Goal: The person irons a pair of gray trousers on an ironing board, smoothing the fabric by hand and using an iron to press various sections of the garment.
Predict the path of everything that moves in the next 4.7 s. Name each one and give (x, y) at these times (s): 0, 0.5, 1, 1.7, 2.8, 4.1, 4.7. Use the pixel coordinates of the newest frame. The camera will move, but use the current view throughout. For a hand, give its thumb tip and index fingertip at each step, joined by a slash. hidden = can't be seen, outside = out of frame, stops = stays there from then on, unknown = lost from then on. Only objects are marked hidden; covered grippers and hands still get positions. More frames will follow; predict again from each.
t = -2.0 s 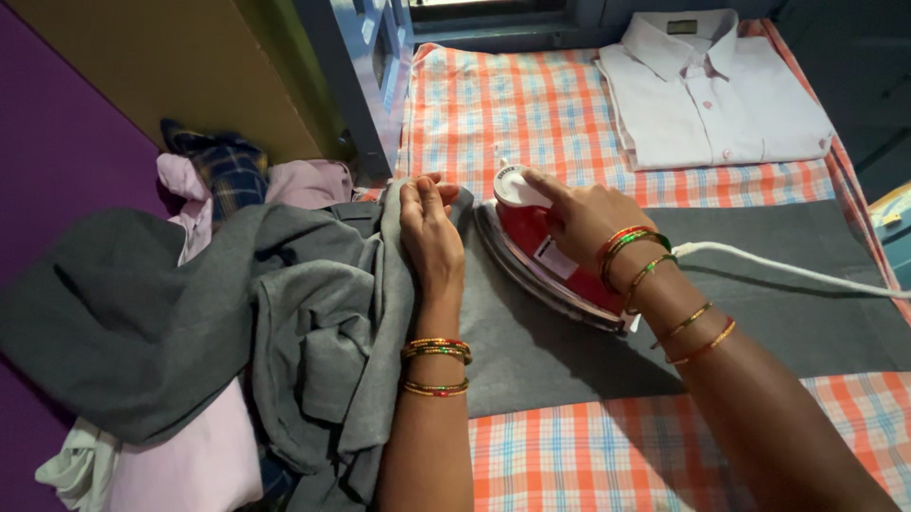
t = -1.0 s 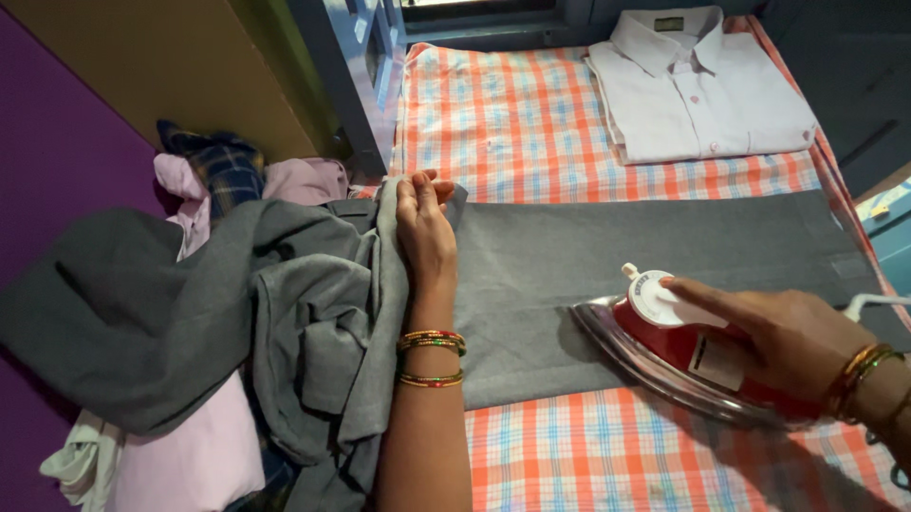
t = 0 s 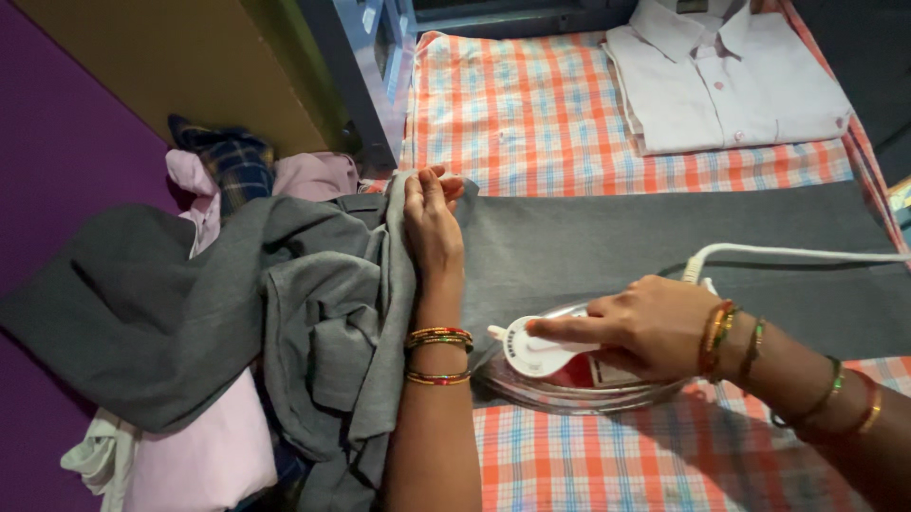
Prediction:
red and white clothes iron: (581, 360) (708, 356) (699, 347) (573, 328) (684, 338) (588, 332) (606, 347)
right hand: (588, 360)/(523, 325) (742, 357)/(688, 289) (719, 341)/(676, 282) (580, 326)/(511, 273) (709, 337)/(668, 259) (598, 325)/(534, 275) (619, 346)/(562, 281)

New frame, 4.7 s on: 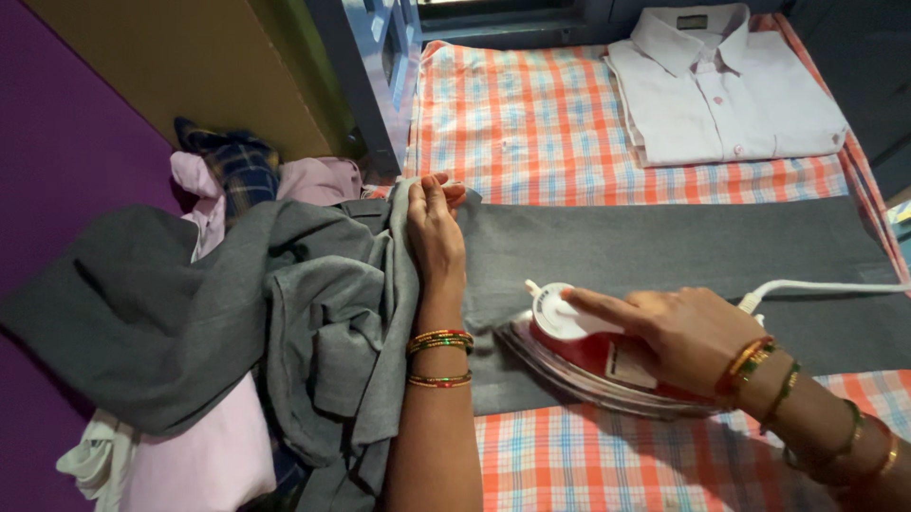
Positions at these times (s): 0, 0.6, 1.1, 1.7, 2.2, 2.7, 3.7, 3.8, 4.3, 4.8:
red and white clothes iron: (608, 354) (562, 267) (588, 282) (716, 371) (695, 313) (667, 244) (775, 380) (773, 374) (735, 283) (726, 248)
left hand: (425, 177)/(448, 180) (424, 177)/(447, 179) (426, 176)/(448, 179) (544, 217)/(520, 199) (554, 248)/(527, 209) stops
right hand: (620, 354)/(564, 288) (567, 237)/(536, 186) (597, 257)/(563, 200) (735, 373)/(707, 289) (704, 311)/(690, 235) (682, 215)/(665, 159) (789, 373)/(772, 295) (786, 360)/(769, 286) (756, 252)/(747, 195) (745, 216)/(733, 160)

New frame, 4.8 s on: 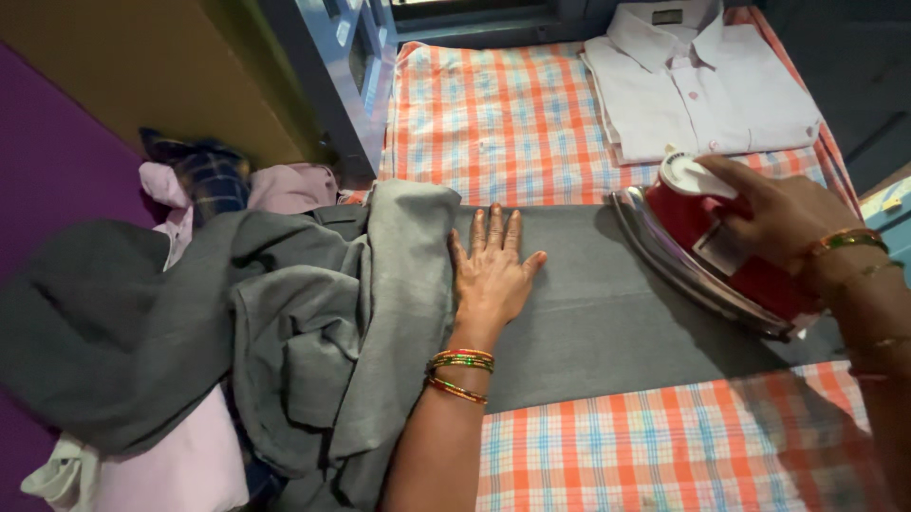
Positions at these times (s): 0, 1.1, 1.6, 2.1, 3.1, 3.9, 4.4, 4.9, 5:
red and white clothes iron: (710, 246) (786, 314) (756, 241) (796, 296) (821, 266) (866, 316) (877, 314) (872, 251) (871, 247)
right hand: (728, 213)/(714, 158) (819, 290)/(801, 231) (775, 204)/(774, 152) (819, 260)/(803, 198) (855, 227)/(855, 175) (888, 290)/(875, 241) (895, 281)/(886, 231) (873, 221)/(872, 174) (879, 219)/(877, 172)

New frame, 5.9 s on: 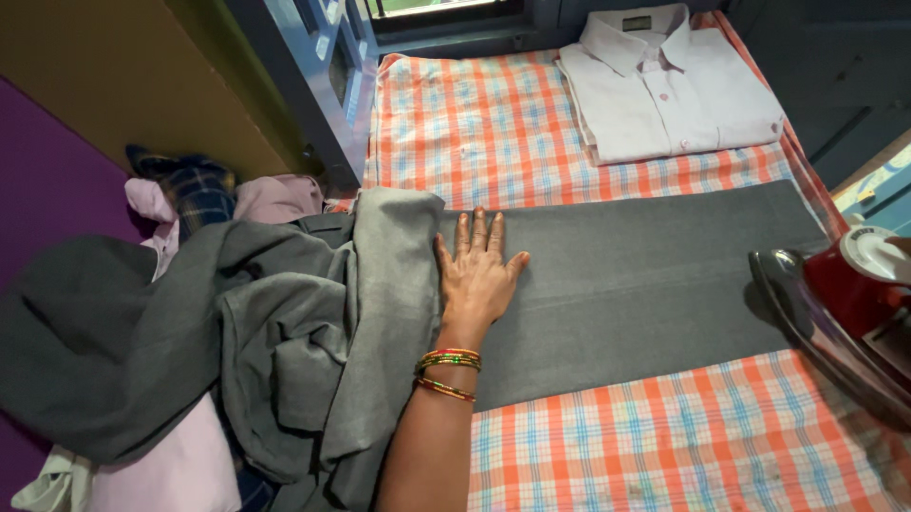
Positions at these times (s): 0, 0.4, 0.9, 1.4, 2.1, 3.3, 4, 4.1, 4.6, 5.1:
red and white clothes iron: (851, 316) (817, 292) (766, 245) (801, 312) (751, 277) (765, 352) (653, 256) (648, 253) (683, 306) (702, 341)
right hand: (855, 277)/(840, 227) (835, 257)/(825, 203) (790, 207)/(798, 155) (830, 285)/(820, 224) (782, 245)/(774, 191) (799, 340)/(772, 273) (668, 233)/(650, 169) (663, 226)/(644, 164) (697, 299)/(680, 228) (718, 339)/(694, 262)

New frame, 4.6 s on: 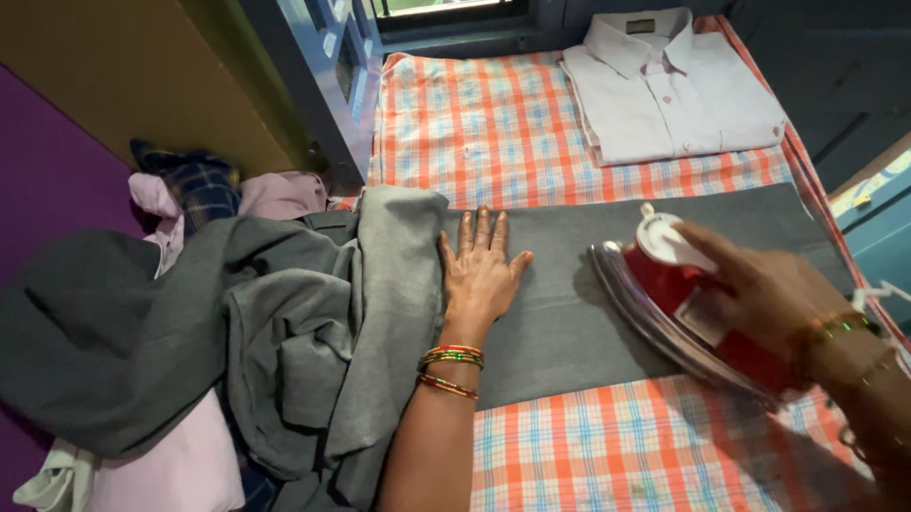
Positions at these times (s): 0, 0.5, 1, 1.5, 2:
red and white clothes iron: (688, 306) (707, 341) (618, 264) (617, 274) (691, 362)
right hand: (701, 299)/(685, 228) (723, 339)/(699, 262) (629, 246)/(605, 181) (629, 261)/(606, 192) (717, 353)/(671, 279)

